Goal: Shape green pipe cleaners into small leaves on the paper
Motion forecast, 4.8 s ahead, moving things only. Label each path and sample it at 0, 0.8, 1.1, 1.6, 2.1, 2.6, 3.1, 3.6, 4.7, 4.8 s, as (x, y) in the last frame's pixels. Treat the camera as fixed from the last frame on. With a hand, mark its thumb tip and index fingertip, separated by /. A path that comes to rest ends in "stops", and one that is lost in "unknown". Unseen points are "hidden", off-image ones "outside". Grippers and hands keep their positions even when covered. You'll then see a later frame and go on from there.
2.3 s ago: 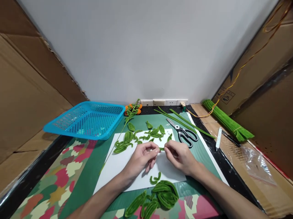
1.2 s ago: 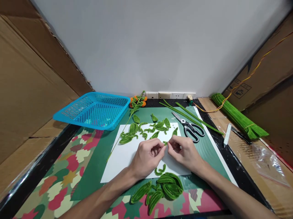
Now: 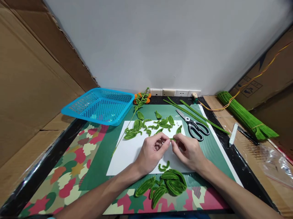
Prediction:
left hand: (171, 141)/(169, 146) (173, 143)/(169, 149) (173, 143)/(168, 150) (172, 145)/(166, 151) (173, 140)/(171, 150) (174, 139)/(172, 143) (172, 137)/(172, 141) (174, 138)/(171, 140) (163, 129)/(161, 132) (161, 128)/(160, 131)
right hand: (173, 142)/(175, 146) (174, 143)/(174, 148) (173, 142)/(172, 149) (172, 143)/(174, 152) (175, 140)/(174, 144) (176, 141)/(173, 139) (177, 140)/(178, 147) (177, 139)/(182, 148) (175, 138)/(178, 143) (176, 137)/(179, 143)

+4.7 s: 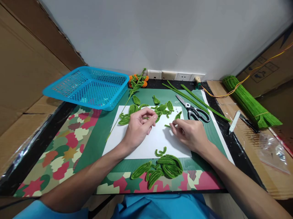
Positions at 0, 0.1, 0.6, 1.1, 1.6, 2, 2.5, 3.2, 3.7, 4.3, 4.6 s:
long green pipe cleaner: (185, 96) (185, 96) (185, 96) (185, 96) (185, 97) (198, 91) (200, 84) (197, 101) (198, 100) (190, 112) (189, 112)
left hand: (159, 115)/(157, 118) (157, 114)/(155, 117) (153, 112)/(152, 115) (150, 109)/(147, 116) (150, 111)/(147, 117) (146, 109)/(142, 116) (141, 108)/(140, 107) (154, 114)/(155, 115) (163, 122)/(161, 115) (154, 113)/(151, 107) (154, 113)/(149, 102)
right hand: (171, 125)/(175, 130) (173, 124)/(176, 130) (192, 106)/(192, 113) (199, 106)/(198, 108) (195, 110)/(197, 113) (207, 96)/(206, 100) (212, 95)/(209, 97) (216, 95)/(213, 95) (218, 93)/(215, 94) (213, 97)/(207, 94) (213, 95)/(208, 93)

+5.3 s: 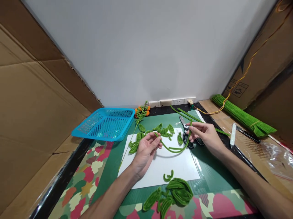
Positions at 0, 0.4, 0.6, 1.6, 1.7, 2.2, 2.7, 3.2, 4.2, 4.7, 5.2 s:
long green pipe cleaner: (176, 152) (166, 163) (167, 165) (166, 160) (166, 160) (165, 163) (164, 162) (166, 163) (172, 149) (174, 142) (174, 141)
left hand: (161, 138)/(159, 135) (162, 138)/(159, 143) (161, 136)/(158, 142) (173, 149)/(171, 156) (172, 148)/(171, 155) (173, 149)/(173, 153) (174, 149)/(173, 155) (175, 151)/(175, 156) (173, 148)/(175, 159) (169, 144)/(163, 156) (166, 143)/(161, 157)
right hand: (189, 127)/(186, 125) (181, 138)/(177, 139) (181, 141)/(178, 144) (175, 150)/(174, 148) (176, 148)/(175, 146) (176, 150)/(174, 148) (175, 149)/(175, 150) (175, 151)/(177, 152) (179, 143)/(183, 145) (184, 135)/(186, 137) (186, 134)/(186, 135)

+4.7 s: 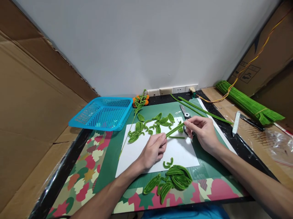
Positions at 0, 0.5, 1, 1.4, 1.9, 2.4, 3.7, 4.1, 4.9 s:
long green pipe cleaner: (173, 131) (172, 130) (174, 129) (176, 128) (179, 126) (180, 120) (176, 123) (176, 123) (176, 125)
left hand: (167, 133)/(161, 145) (164, 133)/(160, 146) (165, 131)/(160, 145) (165, 130)/(160, 145) (165, 131)/(160, 146) (164, 130)/(163, 127) (162, 130)/(161, 128) (162, 130)/(161, 125) (163, 133)/(163, 128)
right hand: (183, 124)/(186, 126) (185, 123)/(185, 124) (187, 121)/(188, 121) (191, 119)/(191, 120) (195, 115)/(196, 115) (196, 114)/(198, 116) (192, 117)/(194, 120) stops

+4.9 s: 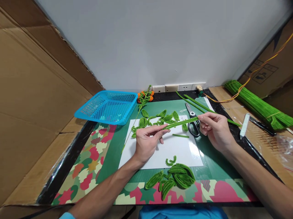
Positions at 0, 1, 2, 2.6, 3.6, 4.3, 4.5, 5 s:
long green pipe cleaner: (181, 123) (183, 123) (186, 124) (185, 127) (183, 137) (182, 138) (180, 135) (178, 135)
left hand: (168, 130)/(167, 125) (170, 132)/(170, 129) (174, 134)/(175, 135) (178, 137)/(177, 133) (175, 134)/(173, 139) (176, 134)/(172, 137) (174, 131)/(171, 134) (174, 132)/(174, 136)
right hand: (198, 116)/(200, 121) (197, 116)/(200, 120) (199, 114)/(200, 120) (185, 129)/(189, 136) (179, 142)/(178, 141) (179, 144)/(175, 141) (179, 140)/(176, 131) (180, 137)/(180, 136)

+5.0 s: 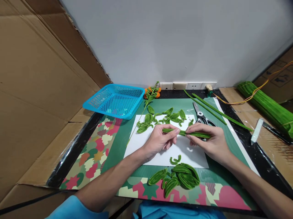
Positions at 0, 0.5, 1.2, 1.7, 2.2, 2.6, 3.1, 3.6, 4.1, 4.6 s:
long green pipe cleaner: (185, 133) (187, 134) (184, 132) (184, 134) (183, 133) (184, 134) (185, 137) (186, 139) (182, 143) (183, 135)
left hand: (181, 130)/(180, 134) (182, 131)/(179, 135) (182, 132)/(179, 135) (184, 134)/(181, 138) (184, 135)/(181, 136) (185, 136)/(181, 138) (187, 138)/(183, 140) (190, 141)/(186, 142) (194, 146)/(192, 147) (184, 133)/(181, 135)
right hand: (187, 136)/(187, 135) (190, 135)/(188, 135) (188, 133)/(187, 137) (193, 140)/(186, 141) (191, 135)/(192, 139) (191, 135)/(191, 138) (189, 140)/(190, 140) (189, 145)/(188, 140) (188, 147)/(189, 144) (188, 138)/(184, 129)

